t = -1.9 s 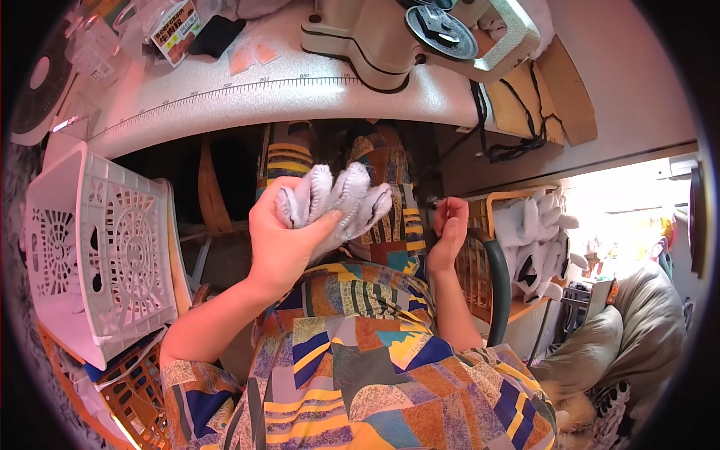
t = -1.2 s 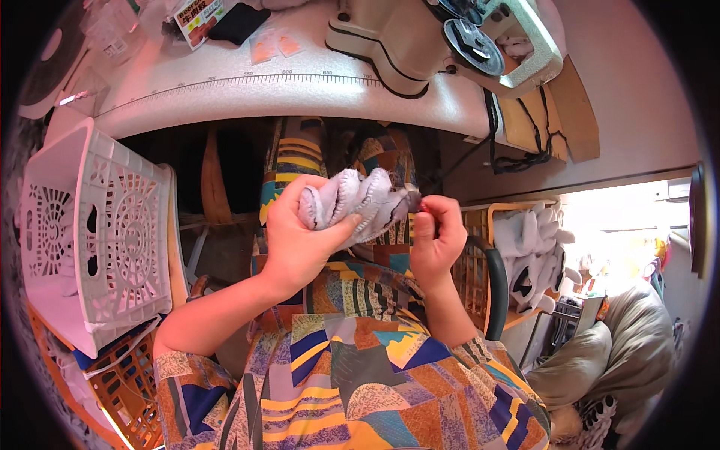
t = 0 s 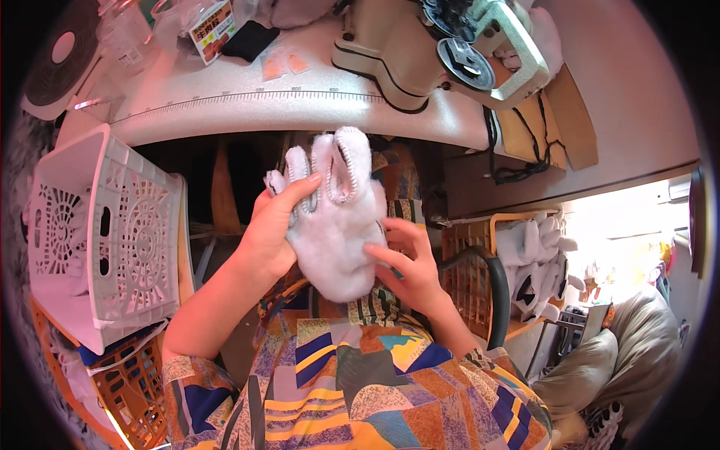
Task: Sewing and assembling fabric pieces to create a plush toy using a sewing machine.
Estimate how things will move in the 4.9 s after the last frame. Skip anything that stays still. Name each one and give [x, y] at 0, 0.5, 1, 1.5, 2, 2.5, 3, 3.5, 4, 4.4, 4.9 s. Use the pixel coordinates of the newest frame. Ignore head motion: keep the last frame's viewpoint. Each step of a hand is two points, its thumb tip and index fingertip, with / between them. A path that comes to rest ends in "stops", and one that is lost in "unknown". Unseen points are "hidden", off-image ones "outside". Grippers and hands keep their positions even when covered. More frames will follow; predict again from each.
white plush glove with black lining: [335, 223] [345, 235] [346, 245] [330, 228] [356, 216] [346, 216] [347, 182] [343, 228] [362, 220] [335, 204] [353, 212]
left hand: [317, 177]/[320, 168] [338, 200]/[341, 188] [341, 205]/[342, 192] [305, 173]/[312, 173] [361, 225]/[328, 174] [361, 268]/[368, 253] [314, 186]/[295, 171] [301, 231]/[334, 196] [305, 247]/[346, 180] [316, 208]/[303, 215] [342, 242]/[333, 248]
right hand: [380, 268]/[371, 252] [372, 208]/[374, 185] [367, 218]/[374, 209] [378, 280]/[357, 245] [382, 220]/[384, 209] [369, 188]/[373, 177] [367, 216]/[374, 186] [360, 208]/[361, 184] [418, 223]/[390, 175] [338, 223]/[361, 215] [355, 162]/[375, 140]

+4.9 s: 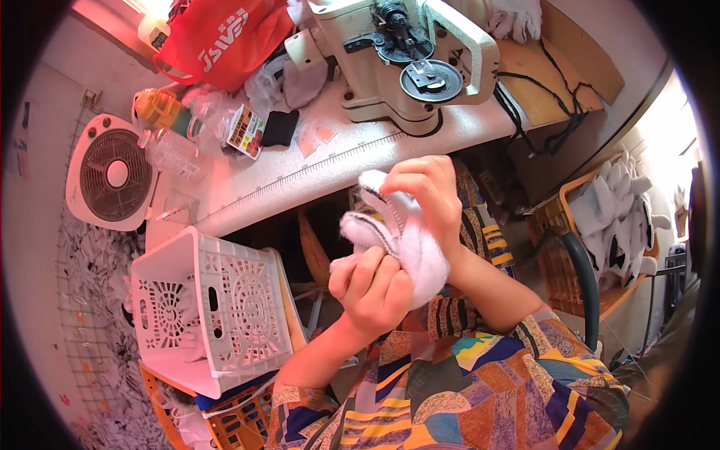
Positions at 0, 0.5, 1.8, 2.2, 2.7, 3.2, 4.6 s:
white plush glove with black lining: [399, 242] [375, 247] [411, 231] [393, 246] [427, 236] [407, 246] [399, 241]
left hand: [402, 269]/[395, 275] [360, 234]/[354, 221] [411, 261]/[405, 237] [366, 221]/[368, 203] [423, 275]/[419, 257] [404, 270]/[401, 247] [391, 254]/[384, 228]
right hand: [388, 202]/[391, 182] [395, 268]/[345, 209] [390, 206]/[396, 196] [405, 256]/[361, 190] [414, 206]/[416, 176] [396, 230]/[392, 199] [394, 254]/[395, 220]

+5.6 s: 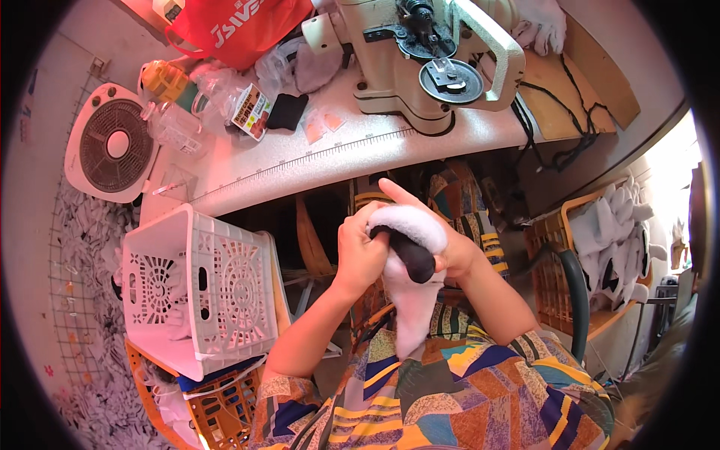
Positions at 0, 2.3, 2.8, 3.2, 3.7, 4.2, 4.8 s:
white plush glove with black lining: [409, 261] [380, 263] [373, 249] [346, 247] [412, 208] [426, 218] [434, 215]
left hand: [387, 230]/[395, 214] [424, 262]/[418, 247] [404, 229]/[416, 212] [385, 225]/[376, 209] [428, 266]/[432, 252] [293, 125]/[280, 130] [273, 114]/[269, 122]
right hand: [437, 270]/[380, 186] [419, 216]/[409, 181] [448, 215]/[412, 186] [414, 266]/[406, 187] [455, 192]/[460, 170] [437, 215]/[432, 208] [447, 230]/[434, 212]

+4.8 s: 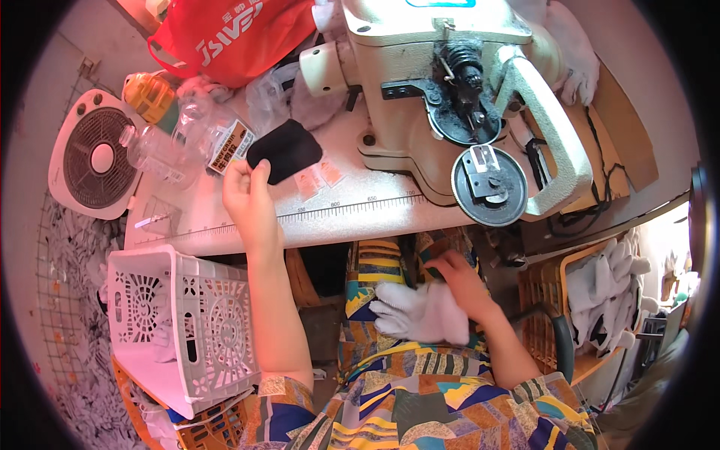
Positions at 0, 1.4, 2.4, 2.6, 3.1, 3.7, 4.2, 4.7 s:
black fabric cuff: [285, 151] [445, 288] [443, 279] [434, 277] [427, 285] [439, 287] [456, 298] [437, 295]
left hand: [262, 159]/[257, 168] [382, 272]/[402, 264] [399, 276]/[384, 233] [394, 253]/[379, 222] [374, 262]/[386, 237] [403, 275]/[380, 220] [438, 323]/[421, 255] [416, 288]/[396, 233]
right hand: [443, 284]/[431, 266] [422, 319]/[440, 283] [450, 296]/[442, 280] [444, 309]/[441, 302] [421, 334]/[429, 292] [424, 324]/[440, 309] [448, 316]/[443, 286] [439, 325]/[429, 312]

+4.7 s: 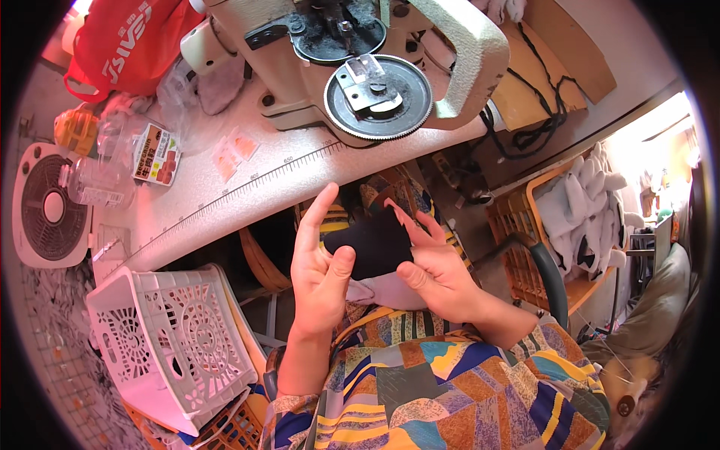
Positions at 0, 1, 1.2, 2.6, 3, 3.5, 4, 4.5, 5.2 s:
white plush glove with black lining: [385, 291] [385, 291] [385, 291] [405, 261] [398, 258] [379, 252] [370, 233] [392, 241] [382, 226]
black fabric cuff: [371, 244] [406, 245] [497, 196] [451, 193] [479, 181] [467, 181] [453, 180] [529, 185] [426, 283]
left hand: [354, 242]/[324, 189] [354, 256]/[337, 192] [415, 272]/[435, 260] [402, 283]/[385, 253] [378, 257]/[381, 236] [351, 225]/[351, 222] [411, 302]/[426, 283] [369, 306]/[369, 292] [348, 293]/[356, 268]
right hand: [393, 278]/[382, 267] [444, 243]/[414, 230] [532, 208]/[495, 180] [427, 265]/[420, 216] [442, 240]/[472, 186] [438, 236]/[469, 175] [421, 234]/[452, 190] [423, 266]/[447, 192] [394, 308]/[359, 274]

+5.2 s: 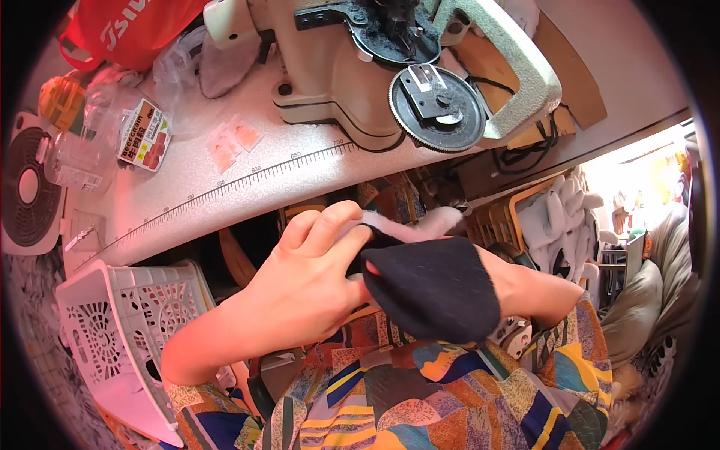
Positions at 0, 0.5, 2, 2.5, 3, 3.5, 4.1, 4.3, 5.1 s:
white plush glove with black lining: [396, 232] [398, 245] [356, 242] [362, 235] [353, 242] [351, 243] [363, 259] [368, 262] [386, 245]
black fabric cuff: [433, 288] [396, 257] [350, 227] [363, 221] [356, 237] [362, 239] [371, 253] [374, 256] [386, 213]
left hand: [354, 298]/[363, 273] [360, 299]/[363, 287] [344, 300]/[340, 296] [356, 296]/[344, 295] [344, 304]/[331, 304] [342, 299]/[330, 303] [342, 311]/[334, 311] [346, 321]/[328, 324] [374, 258]/[379, 239]
right hand: [399, 313]/[369, 279] [414, 313]/[424, 280] [576, 400]/[600, 390] [426, 321]/[411, 306] [396, 274]/[396, 259] [402, 294]/[395, 274] [421, 292]/[440, 266] [427, 291]/[449, 268] [423, 260]/[428, 226]

